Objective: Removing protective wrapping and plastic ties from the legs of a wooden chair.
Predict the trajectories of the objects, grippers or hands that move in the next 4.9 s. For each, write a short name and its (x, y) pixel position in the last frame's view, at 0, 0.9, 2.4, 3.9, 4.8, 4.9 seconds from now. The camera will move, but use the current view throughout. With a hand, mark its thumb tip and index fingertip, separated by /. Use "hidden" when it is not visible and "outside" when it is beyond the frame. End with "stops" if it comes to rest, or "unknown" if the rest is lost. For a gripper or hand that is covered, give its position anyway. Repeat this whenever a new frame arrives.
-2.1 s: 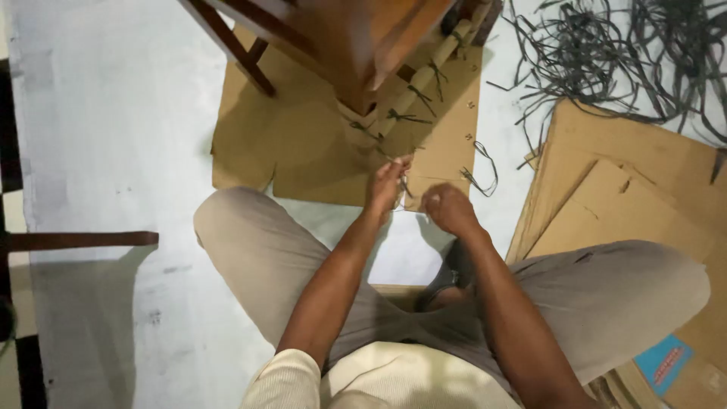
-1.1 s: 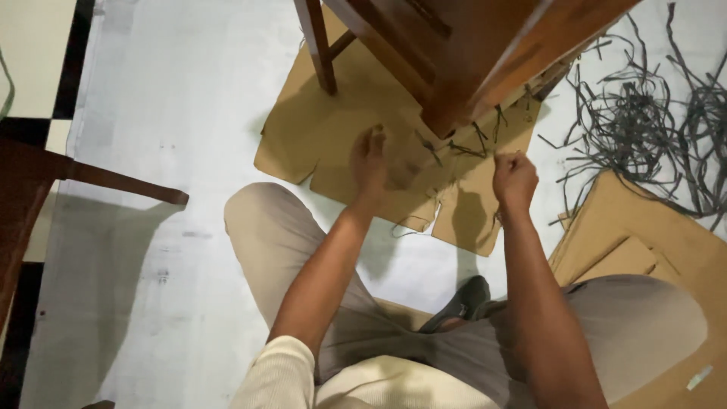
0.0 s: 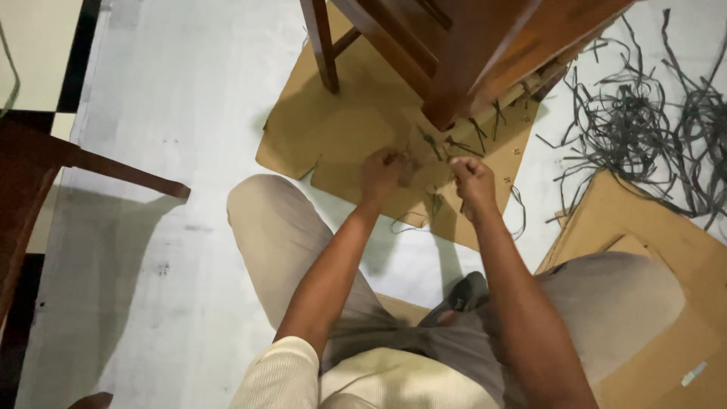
left hand: (404, 156)/(402, 157) (429, 173)/(431, 180) (421, 182)/(425, 178) (418, 175)/(423, 166) (399, 165)/(401, 161) (400, 164)/(402, 159)
right hand: (453, 162)/(452, 164) (426, 191)/(426, 193) (442, 178)/(435, 167) (435, 174)/(431, 164) (449, 167)/(452, 168) (448, 167)/(450, 162)

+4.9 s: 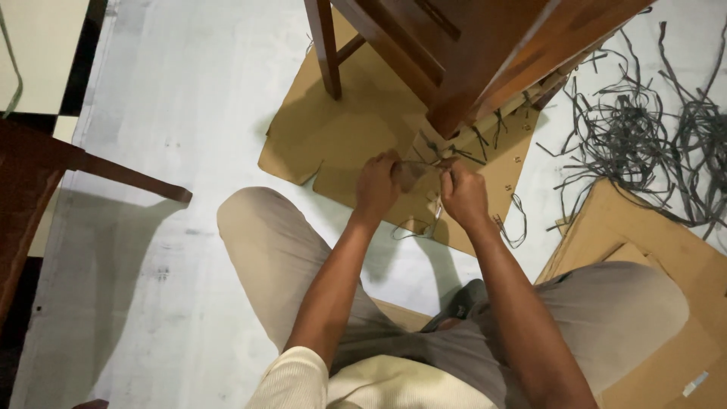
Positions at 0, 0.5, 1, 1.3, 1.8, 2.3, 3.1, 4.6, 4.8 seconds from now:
dark plastic string: (421, 164) (426, 166) (424, 169) (423, 169) (426, 168) (429, 167) (427, 167) (437, 164) (439, 166)
left hand: (396, 168)/(397, 163) (398, 173)/(404, 166) (420, 181)/(416, 177) (408, 157)/(413, 167) (420, 165)/(418, 163) (422, 164)/(419, 171) (419, 166)/(419, 170) stops
right hand: (443, 171)/(445, 166) (441, 174)/(443, 178) (432, 177)/(426, 167) (433, 178)/(429, 170) (428, 178)/(430, 172) (435, 174)/(434, 170) (432, 178)/(429, 169) (457, 165)/(458, 170) (464, 164)/(463, 166)

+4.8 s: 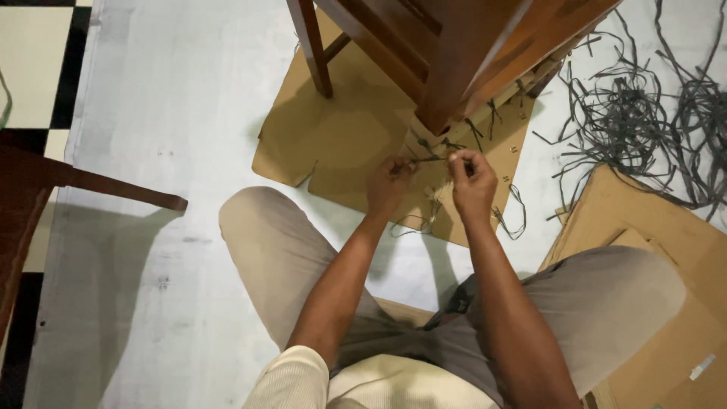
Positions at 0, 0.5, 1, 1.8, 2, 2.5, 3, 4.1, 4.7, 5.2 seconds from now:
dark plastic string: (429, 160) (417, 169) (415, 167) stops
dark plastic string: hidden hidden hidden (568, 187) (568, 187) (562, 197) (493, 179) (478, 187) (445, 201) (439, 204)
left hand: (408, 166)/(408, 166) (427, 180)/(416, 180) (417, 174)/(406, 172) (465, 240)/(460, 228) (462, 244)/(457, 228) (466, 237)/(459, 224) (439, 200)/(437, 209) (447, 202)/(463, 185) (444, 205)/(445, 190) (436, 202)/(431, 204)
right hand: (454, 156)/(453, 158) (428, 188)/(425, 188) (438, 206)/(435, 207) (507, 215)/(517, 214) (536, 215)/(556, 214) (531, 216)/(539, 212) (444, 213)/(442, 210) (463, 203)/(464, 196) (459, 203)/(457, 195) (450, 200)/(445, 200)

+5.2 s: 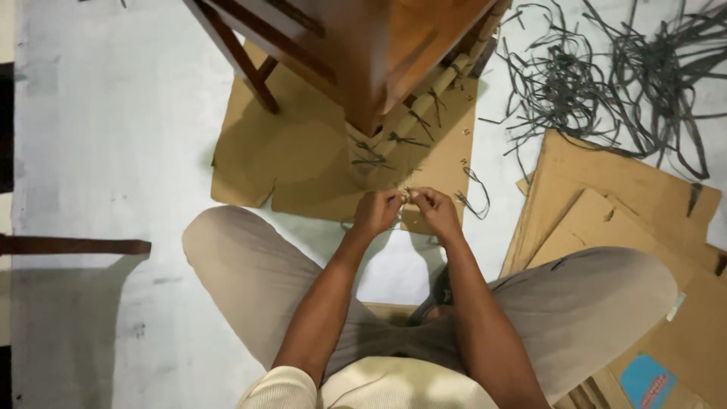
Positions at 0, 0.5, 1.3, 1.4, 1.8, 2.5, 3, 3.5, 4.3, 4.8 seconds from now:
dark plastic string: (407, 199) (395, 207) (417, 181) (414, 176) (408, 180) (405, 171) (405, 174) (396, 167) (384, 165) (368, 180)
left hand: (403, 197)/(399, 200) (392, 169)/(386, 177) (374, 177)/(354, 166) (373, 179)/(352, 160) (375, 176)/(350, 129) (379, 174)/(338, 112) (376, 172)/(334, 116) (378, 171)/(340, 115) (373, 166)/(358, 162) (368, 172)/(365, 168)
right hand: (416, 193)/(412, 194) (412, 201)/(414, 209) (459, 134)/(453, 131) (437, 128)/(434, 124) (395, 156)/(389, 143) (396, 149)/(390, 135) (434, 154)/(429, 140) (389, 136)/(387, 125) (394, 173)/(395, 173) (371, 189)/(371, 186)

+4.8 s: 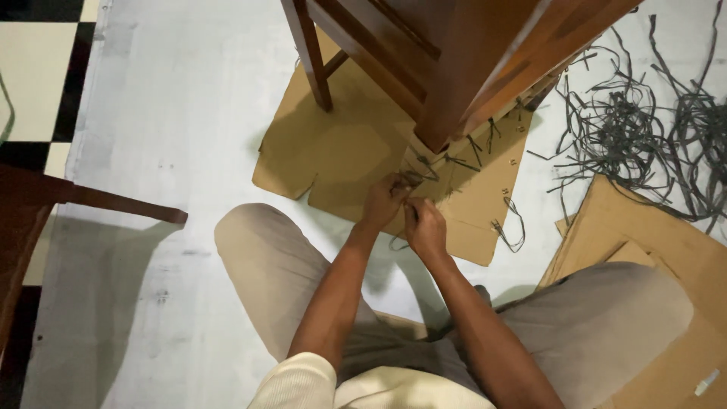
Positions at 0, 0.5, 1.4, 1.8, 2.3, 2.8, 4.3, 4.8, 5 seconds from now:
left hand: (408, 188)/(405, 183) (397, 191)/(393, 196) (408, 201)/(409, 200) (407, 202)/(410, 205) (379, 175)/(378, 175) (380, 147)/(379, 147) (380, 156)/(381, 159) (402, 188)/(403, 188) (397, 189)/(403, 197)
right hand: (409, 207)/(409, 203) (404, 212)/(403, 205) (408, 215)/(406, 211) (413, 214)/(410, 213) (421, 212)/(425, 213) (422, 210)/(422, 211) (430, 197)/(431, 194) stops

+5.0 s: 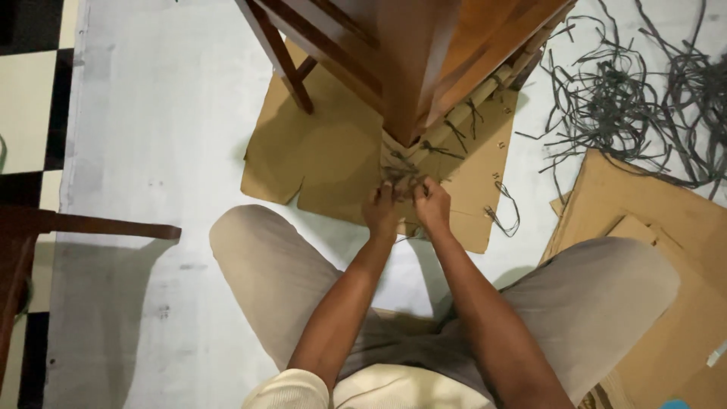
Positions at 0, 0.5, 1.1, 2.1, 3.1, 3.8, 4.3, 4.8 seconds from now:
left hand: (387, 183)/(394, 191) (364, 176)/(363, 174) (374, 172)/(374, 173) (391, 188)/(393, 189) (407, 200)/(407, 205) (396, 202)/(393, 198) (383, 183)/(392, 186) (394, 191)/(398, 183)
right hand: (419, 185)/(420, 186) (420, 183)/(423, 184) (440, 181)/(441, 187) (407, 205)/(409, 211) (411, 190)/(415, 191) (409, 196)/(405, 189) (409, 192)/(407, 188) (407, 188)/(405, 182)

